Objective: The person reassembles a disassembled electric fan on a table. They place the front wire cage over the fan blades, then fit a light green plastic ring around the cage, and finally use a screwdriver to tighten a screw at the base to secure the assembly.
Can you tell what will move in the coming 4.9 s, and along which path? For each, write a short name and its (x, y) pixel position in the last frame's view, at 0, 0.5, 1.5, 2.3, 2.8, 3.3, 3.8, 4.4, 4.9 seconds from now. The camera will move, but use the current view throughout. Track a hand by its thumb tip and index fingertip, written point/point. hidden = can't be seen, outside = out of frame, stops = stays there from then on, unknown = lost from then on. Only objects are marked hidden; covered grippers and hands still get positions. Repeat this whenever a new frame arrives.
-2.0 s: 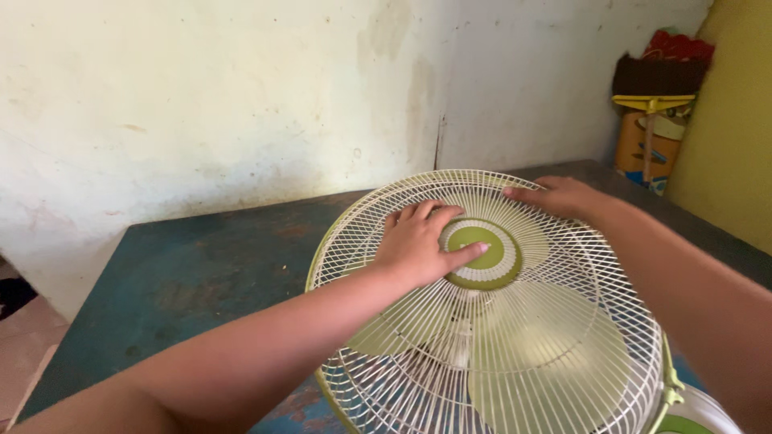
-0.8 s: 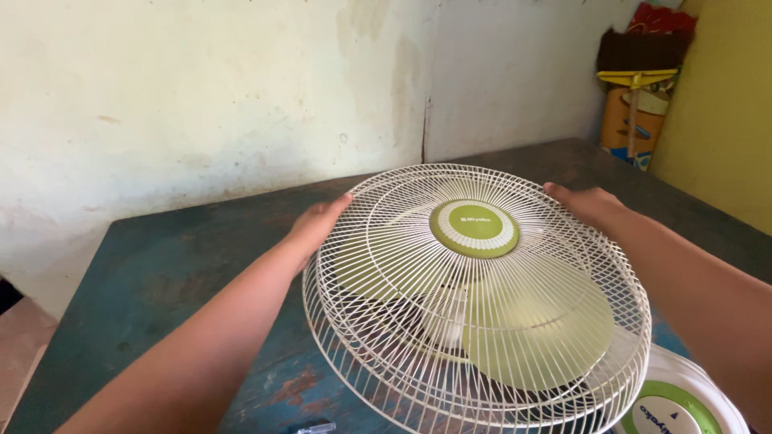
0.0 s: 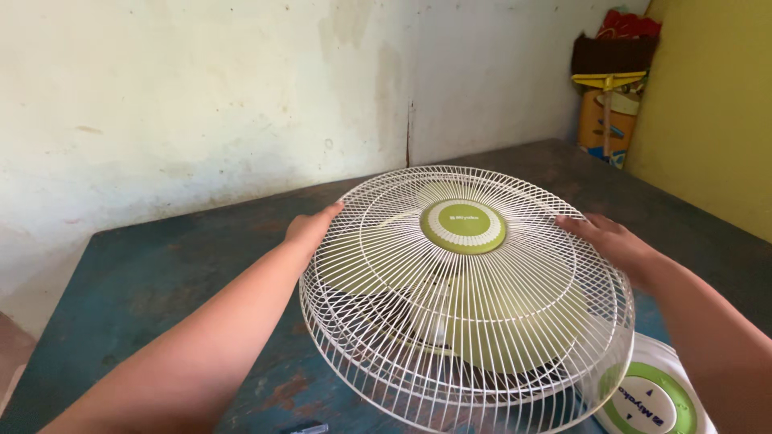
white wire front fan cage with green hub: (464, 265) (465, 255) (459, 253) (448, 257) (447, 258) (446, 254) (451, 256) stops
light green plastic ring: hidden hidden hidden hidden hidden (541, 278) (513, 245) (471, 276) (432, 216)
left hand: (339, 204)/(334, 226) (339, 189)/(325, 211) (332, 195)/(324, 204) (605, 339)/(609, 310) (608, 351)/(611, 325) (607, 342)/(608, 315) (583, 322)/(579, 291) (474, 240)/(465, 219) (331, 179)/(340, 171)
right hand: (560, 219)/(580, 221) (539, 203)/(556, 209) (539, 190)/(565, 183) (568, 304)/(561, 296) (571, 311)/(566, 300) (657, 272)/(662, 251) (631, 211)/(631, 190) (620, 214)/(616, 184) (628, 219)/(622, 194)

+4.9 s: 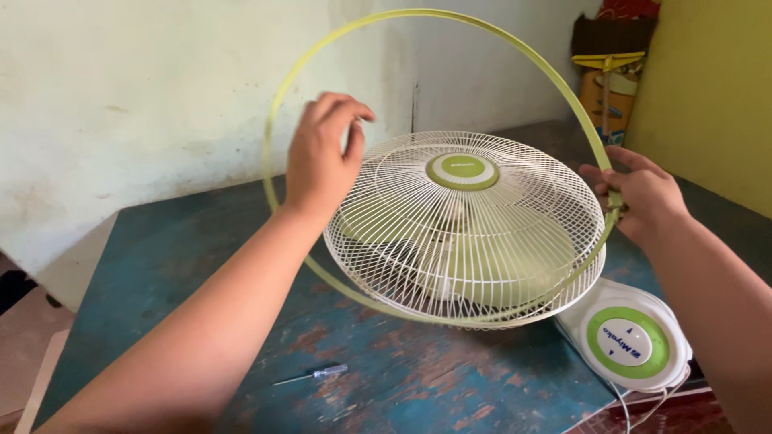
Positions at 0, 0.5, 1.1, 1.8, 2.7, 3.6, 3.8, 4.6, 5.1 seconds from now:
light green plastic ring: (440, 169) (463, 192) (465, 228) (461, 237) stops
left hand: (356, 128)/(364, 120) (314, 187)/(308, 180) (322, 215)/(320, 213) (323, 220)/(326, 219) (324, 235)/(328, 233) (323, 231)/(324, 228) stops
right hand: (612, 172)/(608, 152) (624, 186)/(620, 171) (609, 218)/(617, 204) (603, 241)/(598, 231) (605, 269)/(593, 267) (600, 280)/(595, 274) (581, 280)/(573, 280) (584, 287)/(576, 286) (610, 267)/(628, 266)

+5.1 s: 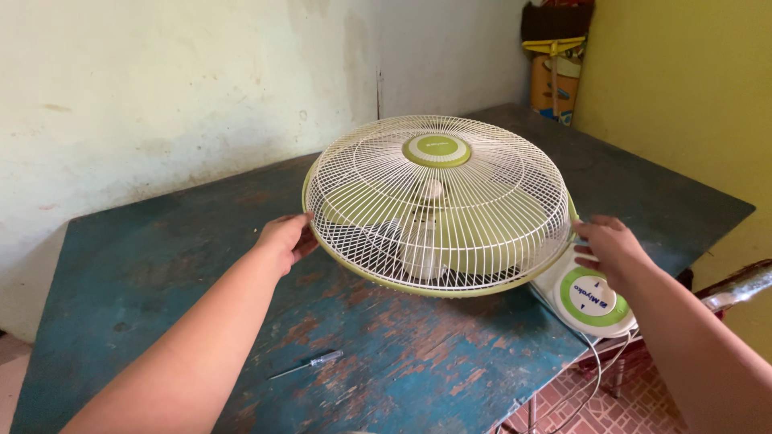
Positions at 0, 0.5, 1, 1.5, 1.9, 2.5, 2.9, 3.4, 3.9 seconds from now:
light green plastic ring: (439, 209) (439, 211) (430, 218) (422, 225) (422, 227) (450, 208) stops
left hand: (309, 214)/(311, 218) (293, 205)/(306, 222) (384, 158)/(352, 147) (399, 169)/(364, 153) (394, 166)/(363, 153) (354, 133)/(343, 133) (291, 173)/(284, 171) (291, 295)/(284, 283) (298, 352)/(295, 339)
right hand: (577, 222)/(590, 221) (562, 181)/(553, 185) (530, 161)/(530, 173) (519, 167)/(518, 175) (520, 166)/(518, 175) (496, 116)/(494, 106) (418, 151)/(415, 134) (318, 259)/(303, 238) (332, 332)/(308, 317)

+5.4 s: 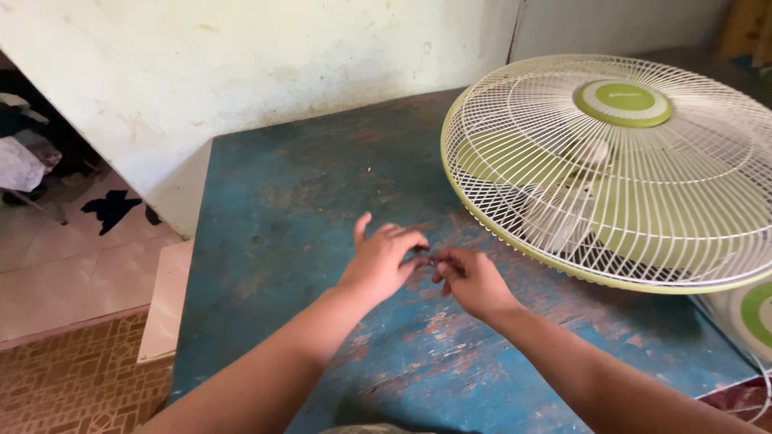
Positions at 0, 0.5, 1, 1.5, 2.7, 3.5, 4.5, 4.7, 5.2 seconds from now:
white wire front fan cage with green hub: (619, 149) (619, 149) (619, 149) (619, 149) (636, 136) (610, 146) stops
light green plastic ring: (618, 178) (618, 178) (618, 178) (618, 178) (627, 163) (612, 171) (592, 169) (587, 167) (586, 167)
small screwdriver with clear blue handle: (431, 259) (508, 189) outside outside (744, 240) hidden hidden hidden hidden
left hand: (420, 264)/(422, 251) (470, 179)/(481, 161) (649, 236)/(666, 214) (690, 281)/(715, 259) (718, 219)/(696, 175) (670, 150)/(605, 98) (446, 113)/(429, 117) (424, 130)/(420, 130) (420, 141)/(417, 141)
right hand: (441, 267)/(433, 261) (532, 209)/(513, 200) outside/(766, 228) outside/(742, 273) (732, 246)/(728, 268) (739, 251)/(726, 268) (737, 241)/(723, 250) (736, 239)/(723, 252) (742, 238)/(727, 255)

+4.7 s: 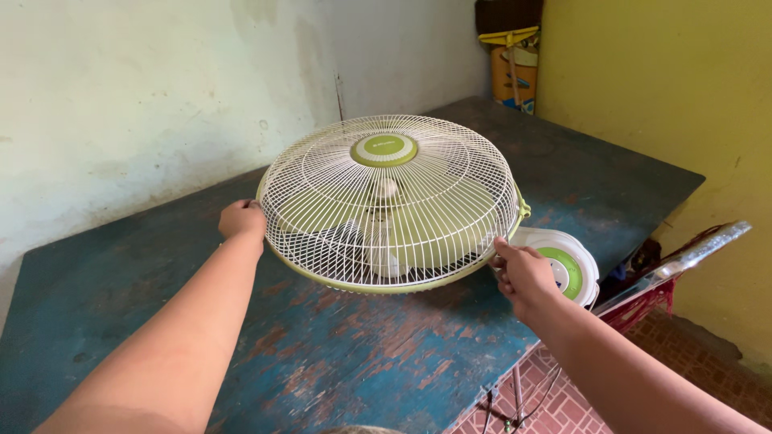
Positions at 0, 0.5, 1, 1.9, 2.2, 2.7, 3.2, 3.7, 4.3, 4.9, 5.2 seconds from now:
small screwdriver with clear blue handle: hidden hidden hidden (530, 233) (534, 240) (543, 231) (536, 215) (549, 211) (552, 213) (536, 248) (537, 243)
left hand: (255, 201)/(254, 201) (255, 211)/(255, 211) (257, 200)/(255, 212) (365, 142)/(359, 126) (451, 180)/(449, 164) (472, 210)/(449, 172) (471, 209)/(447, 170) (467, 211)/(444, 172) (470, 214)/(447, 174) (480, 213)/(460, 165) (516, 217)/(521, 179)
right hand: (497, 239)/(496, 250) (501, 237)/(501, 252) (505, 236)/(511, 247) (526, 244)/(519, 239) (527, 245)/(519, 232) (531, 230)/(525, 235) (519, 215)/(516, 222) (524, 211)/(521, 208) (523, 219)/(524, 209) (531, 252)/(523, 243) (539, 249)/(527, 248)

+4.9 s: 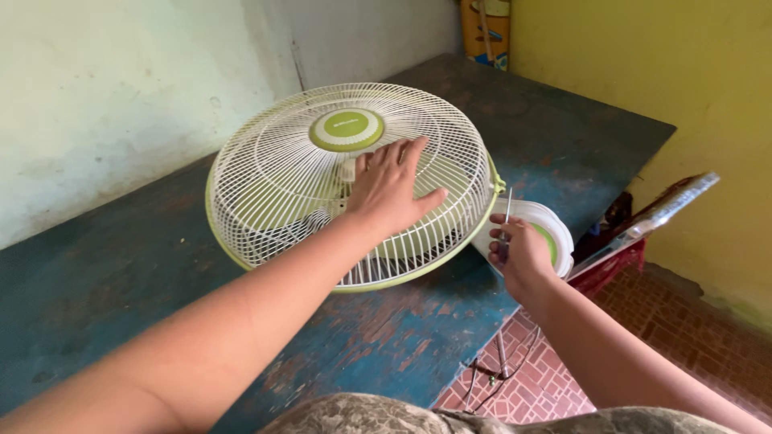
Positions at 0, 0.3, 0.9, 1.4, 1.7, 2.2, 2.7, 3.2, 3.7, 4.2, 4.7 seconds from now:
small screwdriver with clear blue handle: (507, 222) (507, 217) (510, 218) (517, 159) (511, 160) (512, 160) (507, 170) (513, 170) (503, 182) (509, 194) (503, 192)
left hand: (445, 191)/(421, 140) (484, 192)/(488, 150) (481, 118)/(478, 106) (248, 137)/(215, 141) (211, 156)/(208, 165) (207, 169)/(208, 177) (210, 172)/(210, 174) (206, 172)/(203, 175) (212, 172)/(202, 187) (209, 174)/(212, 183) (207, 174)/(209, 184)
right hand: (501, 226)/(493, 217) (509, 224)/(497, 222) (508, 220)/(501, 220) (499, 169)/(488, 167) (496, 167)/(483, 164) (498, 171)/(485, 172) (493, 177)/(492, 178) (494, 173)/(505, 174) (493, 179)/(491, 190) (502, 174)/(492, 190) (488, 171)/(478, 177)

